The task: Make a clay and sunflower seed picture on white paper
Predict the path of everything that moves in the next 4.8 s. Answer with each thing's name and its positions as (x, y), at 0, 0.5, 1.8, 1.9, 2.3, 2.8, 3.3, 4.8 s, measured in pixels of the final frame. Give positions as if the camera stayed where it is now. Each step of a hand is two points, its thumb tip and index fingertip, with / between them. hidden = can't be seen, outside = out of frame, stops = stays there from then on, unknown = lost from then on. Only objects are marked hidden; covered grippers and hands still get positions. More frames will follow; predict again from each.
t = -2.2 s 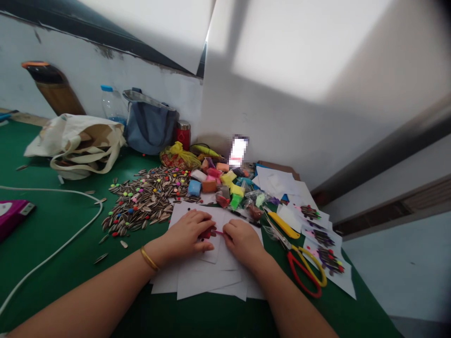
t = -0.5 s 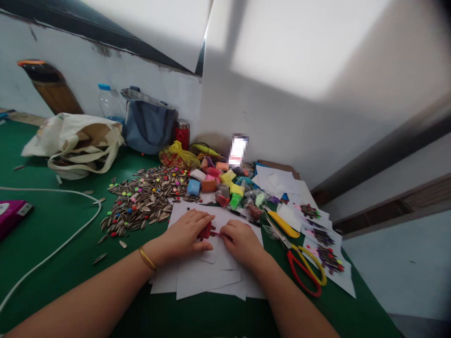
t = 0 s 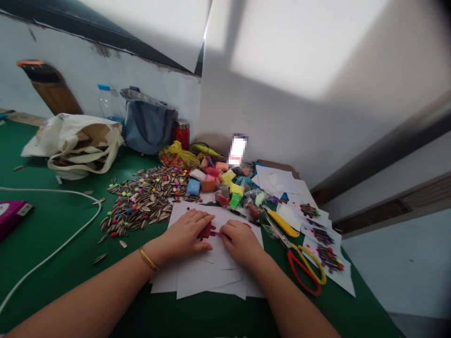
left hand: (209, 249)/(216, 218) (210, 247)/(216, 218) (209, 233)/(213, 217) (209, 234)/(213, 217) (209, 234)/(213, 217) (209, 234)/(213, 217) (208, 234)/(213, 217) (206, 228)/(213, 217)

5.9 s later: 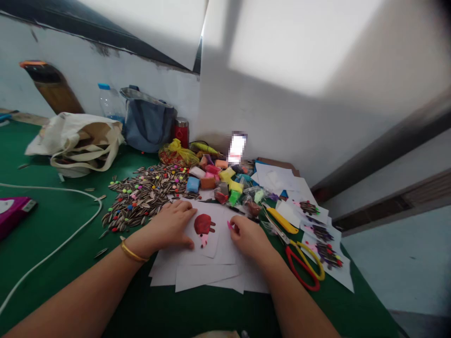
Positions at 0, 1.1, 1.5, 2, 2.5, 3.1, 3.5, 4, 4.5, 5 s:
pink plastic sculpting tool: (230, 226) (236, 259) stops
left hand: (192, 247)/(199, 214) (192, 242)/(198, 216) (191, 235)/(198, 215) (191, 222)/(197, 211) (185, 207)/(186, 197) (192, 206)/(190, 209) (197, 209)/(202, 201) (175, 188)/(175, 181) (177, 188)/(177, 187) (178, 185)/(180, 185)
right hand: (234, 229)/(232, 228) (231, 222)/(224, 215) (220, 238)/(215, 229) (221, 245)/(218, 231) (223, 237)/(230, 233) (223, 235)/(230, 233) (223, 235)/(230, 233) (223, 234)/(230, 234) (222, 235)/(229, 234) (228, 225)/(230, 228)

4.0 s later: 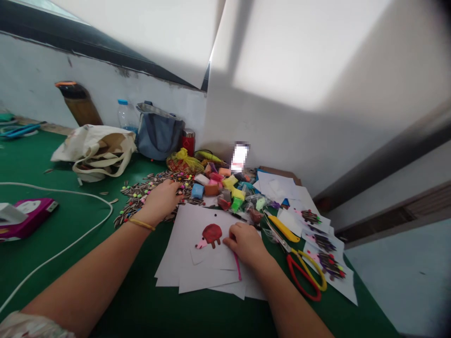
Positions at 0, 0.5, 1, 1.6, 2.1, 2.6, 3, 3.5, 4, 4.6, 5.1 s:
small bag of pink clay: hidden hidden (270, 220) (273, 221) (224, 218) (215, 213) (205, 206) (204, 207) (209, 201) stops
small piece of red-brown clay: hidden hidden hidden (244, 227) (244, 227) (244, 227) (244, 227) (243, 223) (217, 221) (207, 215) (210, 215)
small bag of red-brown clay: (224, 203) (224, 203) (224, 203) (224, 203) (224, 203) (224, 203) (224, 203) (224, 203) (224, 203) (227, 200) (221, 214)
left hand: (182, 194)/(181, 187) (183, 194)/(183, 192) (184, 191)/(186, 191) (182, 190)/(185, 190) (218, 215)/(220, 214) (215, 214)/(209, 221) (208, 206)/(205, 205) (203, 209)/(206, 203) (216, 225)/(219, 220) (209, 213)/(211, 212) (211, 215)/(211, 213)
right hand: (225, 239)/(232, 239) (225, 240)/(232, 239) (231, 231)/(233, 234) (274, 222)/(274, 228) (235, 214)/(234, 214) (224, 218)/(223, 217) (249, 209)/(246, 208) (244, 225)/(243, 226) (221, 228)/(220, 211) (229, 200)/(229, 199) (227, 220)/(223, 218)

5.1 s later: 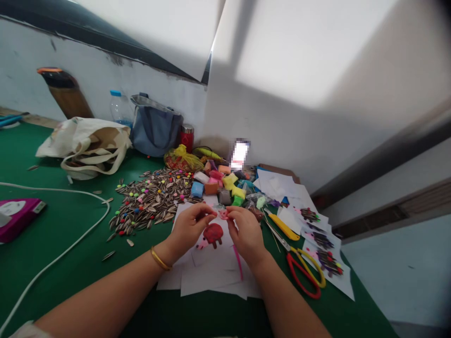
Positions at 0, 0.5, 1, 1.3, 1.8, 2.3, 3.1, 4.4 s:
small bag of red-brown clay: (223, 214) (222, 215) (222, 219) (222, 220) (232, 219) hidden hidden (249, 224)
left hand: (214, 216)/(213, 213) (217, 221)/(217, 214) (216, 220)/(220, 219) (219, 223)/(224, 224) (210, 213)/(211, 210) (207, 218)/(214, 210) (203, 220)/(208, 214) (176, 185)/(172, 191)
right hand: (230, 220)/(226, 219) (229, 221)/(225, 221) (221, 227)/(221, 214) (222, 225)/(219, 215) (232, 218)/(228, 219) (236, 219)/(230, 213) (229, 224)/(222, 217) (230, 221)/(227, 218)

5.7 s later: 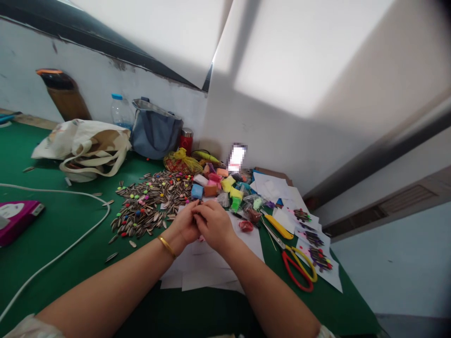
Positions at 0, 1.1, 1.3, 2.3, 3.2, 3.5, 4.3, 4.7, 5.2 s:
handful of sunflower seeds: hidden (194, 214) (195, 215) (200, 226) (194, 225) stops
striped sunflower seed: hidden hidden hidden (210, 217) (217, 224) (214, 225) (209, 228) stops
right hand: (197, 216)/(191, 212) (249, 239)/(243, 227) (246, 231)/(243, 226) (214, 218)/(213, 221) (221, 224)/(217, 227) (218, 225)/(213, 228) (215, 227)/(211, 229) (213, 229)/(212, 230) (227, 232)/(214, 215)

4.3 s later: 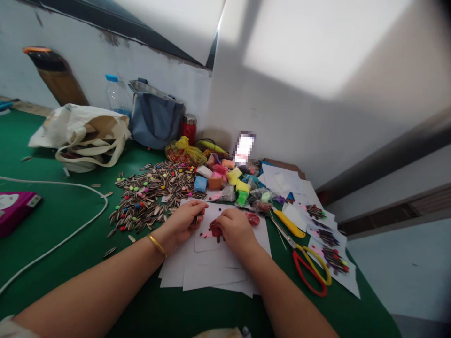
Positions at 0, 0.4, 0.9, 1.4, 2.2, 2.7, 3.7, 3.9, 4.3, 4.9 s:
handful of sunflower seeds: (195, 221) (196, 221) (195, 220) (196, 220) (202, 231) (202, 234) hidden hidden hidden hidden
striped sunflower seed: hidden hidden hidden hidden hidden (219, 219) (217, 219) (217, 219) (216, 232) (215, 233)
left hand: (210, 203)/(206, 207) (210, 203)/(206, 207) (208, 203)/(205, 206) (209, 203)/(206, 207) (217, 212)/(213, 216) (220, 214)/(217, 221) (220, 216)/(214, 220) (220, 217)/(215, 222) (214, 216)/(212, 219) (214, 215)/(211, 219)
right hand: (219, 222)/(215, 224) (217, 225)/(215, 226) (232, 228)/(218, 209) (219, 230)/(215, 227) (202, 235)/(202, 227) (223, 218)/(219, 218) (224, 220)/(218, 218) (223, 222)/(219, 219) (221, 231)/(216, 230) (218, 233)/(216, 234)

